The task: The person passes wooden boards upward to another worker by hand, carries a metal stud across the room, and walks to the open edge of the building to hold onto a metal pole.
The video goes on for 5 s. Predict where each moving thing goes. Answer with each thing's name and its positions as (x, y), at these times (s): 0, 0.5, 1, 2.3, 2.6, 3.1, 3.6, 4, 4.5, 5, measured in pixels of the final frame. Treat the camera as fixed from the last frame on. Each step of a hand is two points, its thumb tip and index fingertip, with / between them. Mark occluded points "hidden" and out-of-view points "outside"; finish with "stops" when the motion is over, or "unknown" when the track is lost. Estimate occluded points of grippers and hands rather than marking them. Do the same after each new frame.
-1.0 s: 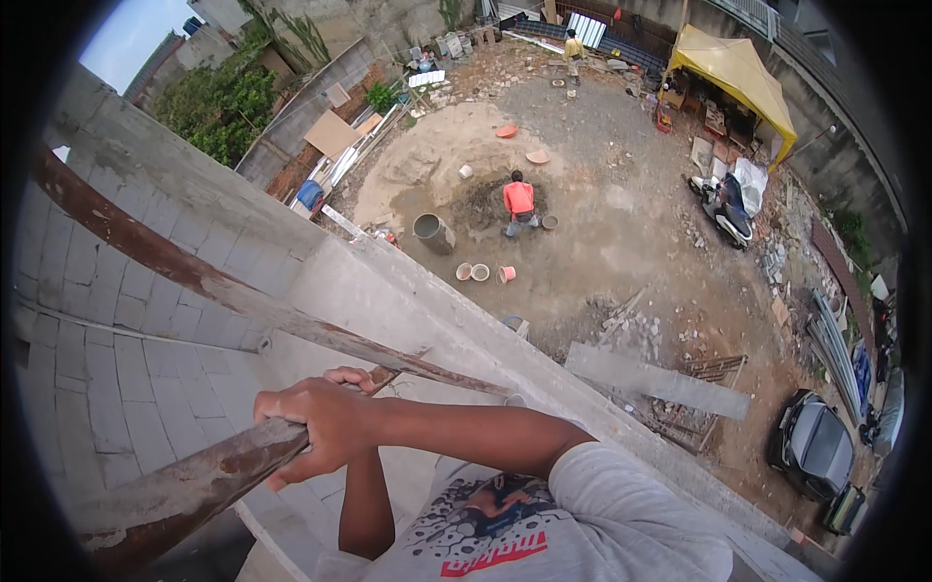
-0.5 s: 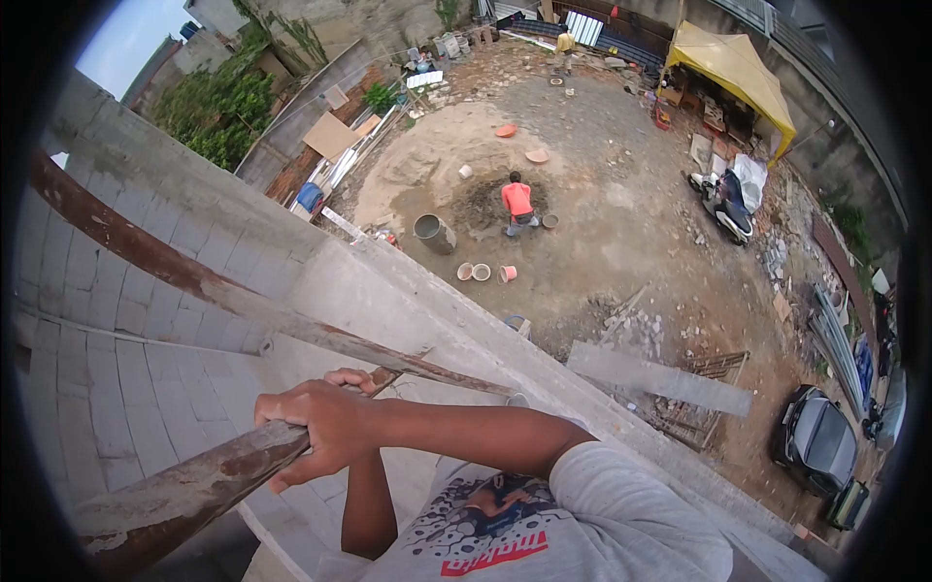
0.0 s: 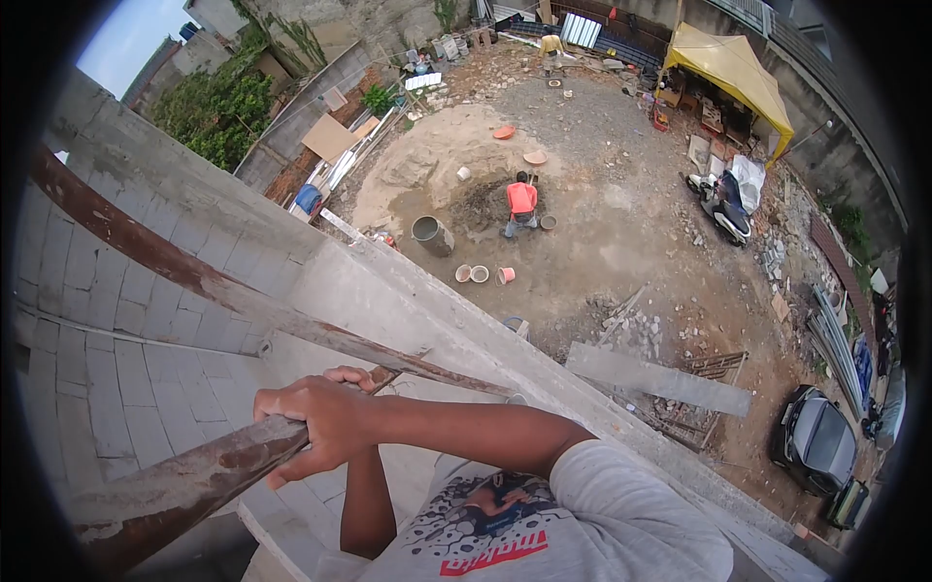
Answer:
left hand: (332, 396)/(349, 377) (323, 400)/(346, 378) (333, 395)/(348, 377) (331, 393)/(346, 377) (330, 398)/(348, 377) (315, 413)/(340, 373) (318, 406)/(342, 374) (318, 402)/(346, 376) (326, 383)/(347, 370) (324, 385)/(347, 368)

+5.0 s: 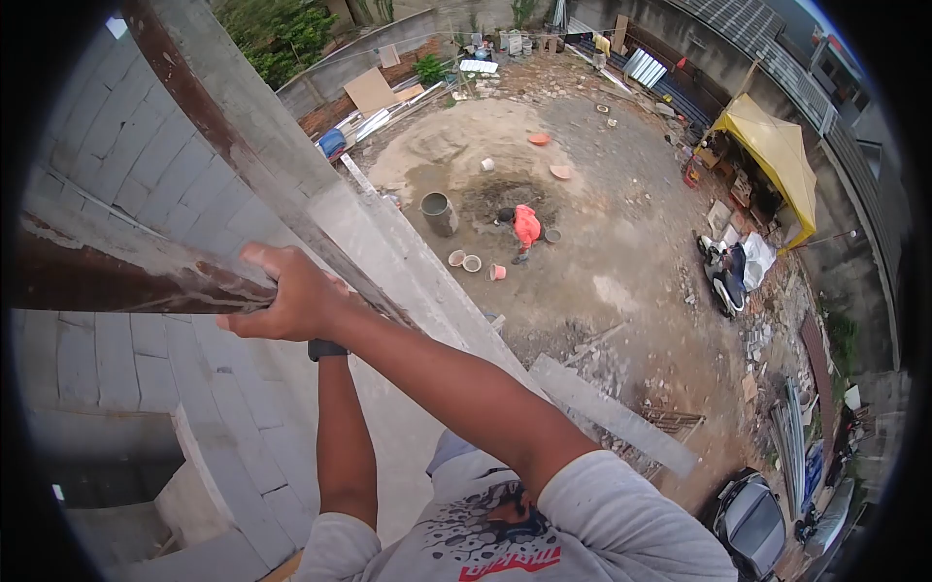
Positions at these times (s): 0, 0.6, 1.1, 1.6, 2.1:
left hand: (303, 285)/(329, 278) (301, 285)/(325, 278) (301, 284)/(322, 277) (312, 281)/(327, 270) (326, 286)/(332, 271)

